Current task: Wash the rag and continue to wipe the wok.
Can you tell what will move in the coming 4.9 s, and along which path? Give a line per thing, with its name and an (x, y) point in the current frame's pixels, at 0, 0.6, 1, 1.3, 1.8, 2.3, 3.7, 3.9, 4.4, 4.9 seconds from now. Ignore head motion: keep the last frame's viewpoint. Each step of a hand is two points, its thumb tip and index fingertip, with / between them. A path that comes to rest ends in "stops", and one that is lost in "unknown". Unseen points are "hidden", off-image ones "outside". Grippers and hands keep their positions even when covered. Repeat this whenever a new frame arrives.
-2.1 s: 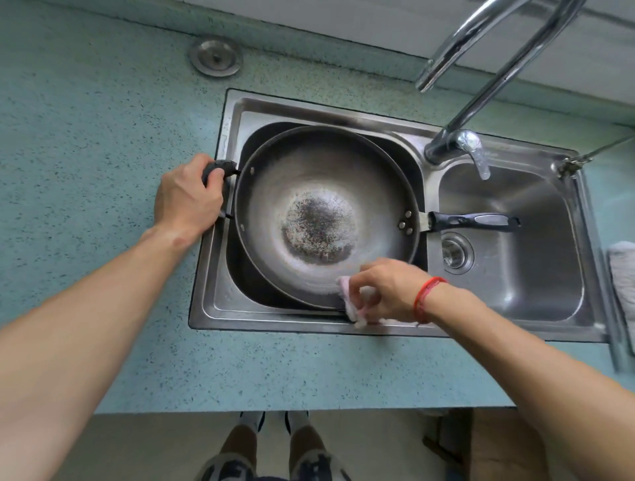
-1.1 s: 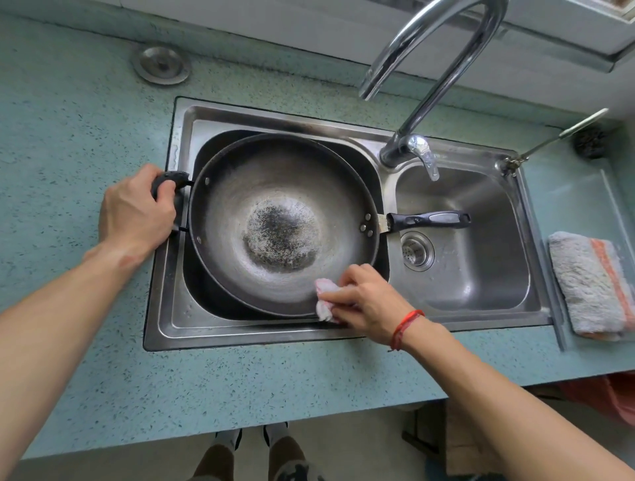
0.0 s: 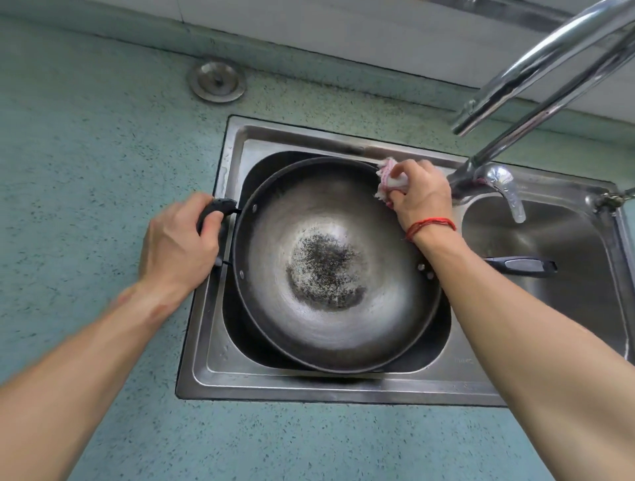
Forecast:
white rag with pink trim: (389, 180) (251, 195) (243, 205) (293, 168) (404, 220) (357, 345) (342, 320) (331, 324) (357, 305) (463, 267)
left hand: (215, 208)/(217, 206) (215, 208)/(216, 205) (215, 208)/(215, 205) (214, 208)/(215, 208) (214, 209)/(213, 211) (213, 206)/(211, 212) (215, 207)/(213, 209) (213, 206)/(213, 208) (203, 211)/(185, 195) (381, 222)/(351, 184)
right hand: (397, 192)/(398, 179) (263, 186)/(263, 196) (262, 199)/(261, 207) (305, 173)/(310, 168) (408, 226)/(408, 227) (357, 342)/(379, 348) (359, 324)/(347, 305) (348, 324)/(337, 311) (356, 292)/(355, 283) (483, 225)/(459, 207)

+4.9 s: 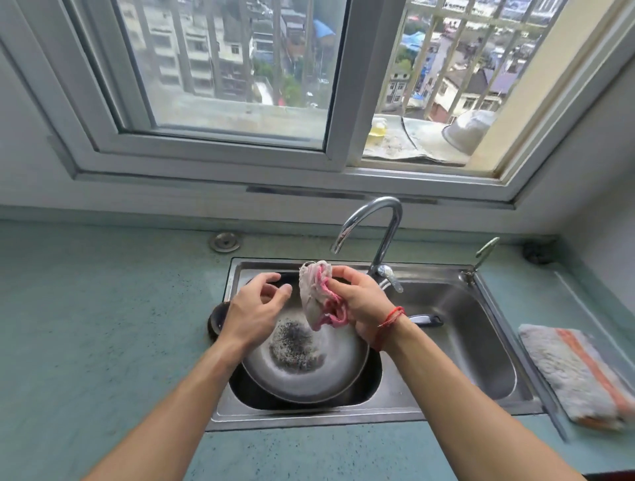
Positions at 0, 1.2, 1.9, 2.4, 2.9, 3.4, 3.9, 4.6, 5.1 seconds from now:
white rag with pink trim: (320, 296) (331, 262) (320, 274) (318, 273) (329, 268) (331, 277) (323, 282) (305, 287) (258, 294)
left hand: (288, 283)/(281, 275) (298, 245)/(289, 230) (295, 243)/(307, 249) (290, 274)/(270, 248) (311, 273)/(312, 285) (279, 267)/(284, 260) (271, 271)/(263, 258) (288, 269)/(301, 260) (236, 293)/(246, 296)
right hand: (319, 279)/(316, 276) (352, 242)/(337, 240) (326, 251)/(314, 254) (341, 252)/(339, 245) (348, 247)/(320, 248) (369, 258)/(357, 258) (366, 264)/(360, 267) (290, 279)/(292, 276) (268, 293)/(257, 281)

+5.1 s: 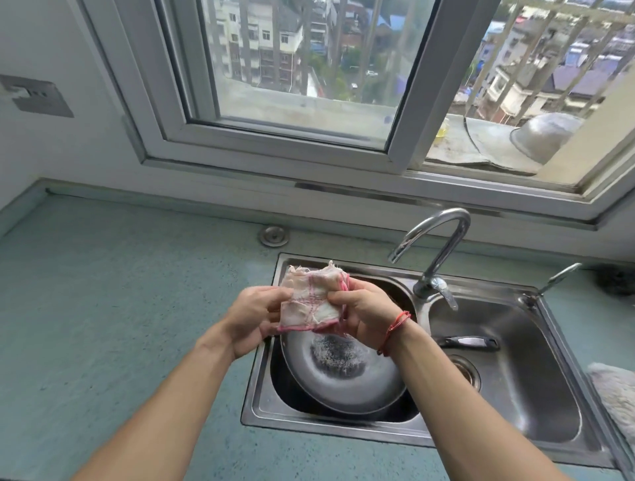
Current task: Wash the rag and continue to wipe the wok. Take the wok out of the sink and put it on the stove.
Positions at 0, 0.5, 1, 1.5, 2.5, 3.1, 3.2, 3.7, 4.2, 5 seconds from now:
dark metal wok with black handles: (344, 351) (344, 351) (344, 351) (344, 351) (344, 351) (343, 342) (342, 342) (341, 344) (346, 343) (347, 364)
white rag with pink trim: (313, 299) (271, 286) (249, 266) (248, 267) (244, 264) stops
left hand: (293, 296)/(302, 300) (249, 279)/(250, 276) (231, 256)/(231, 254) (226, 259)/(221, 250) (293, 313)/(275, 290) (281, 311)/(264, 300) (279, 309)/(264, 304) (271, 307)/(264, 319) (267, 304)/(263, 309) (236, 314)/(240, 335)
right hand: (326, 301)/(315, 286) (283, 290)/(286, 278) (261, 264)/(265, 253) (263, 259)/(269, 255) (433, 343)/(446, 330) (449, 338)/(465, 357) (449, 334)/(460, 355) (442, 326)/(449, 346) (458, 330)/(460, 341) (473, 346)/(479, 356)

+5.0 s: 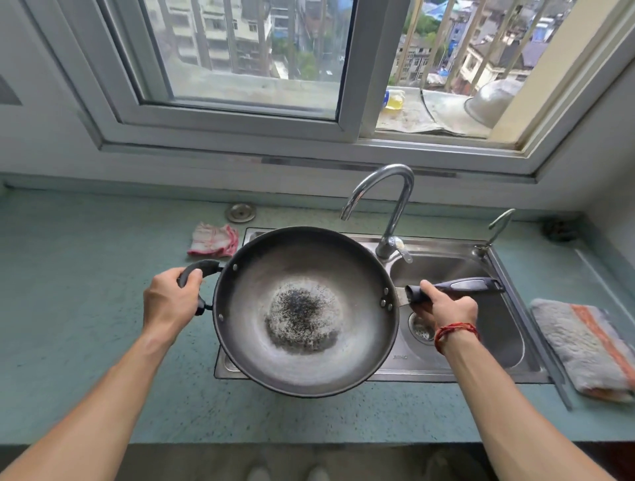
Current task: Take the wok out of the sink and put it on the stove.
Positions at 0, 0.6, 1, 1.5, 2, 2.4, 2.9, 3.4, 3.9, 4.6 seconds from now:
dark metal wok with black handles: (306, 312) (245, 332) (114, 408) outside outside hidden hidden hidden hidden hidden
left hand: (194, 272)/(200, 289) (68, 342)/(87, 361) outside unknown
right hand: (416, 283)/(422, 293) (356, 262)/(366, 268) (238, 284)/(256, 280) outside/(15, 409) outside outside unknown

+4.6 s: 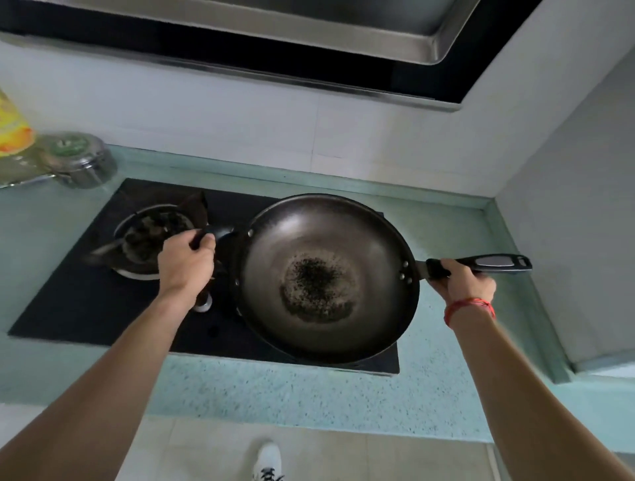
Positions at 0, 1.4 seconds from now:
dark metal wok with black handles: (323, 280) (323, 228)
left hand: (208, 233)/(214, 248) (236, 191)/(231, 209)
right hand: (438, 266)/(443, 269) (415, 226)/(416, 232)

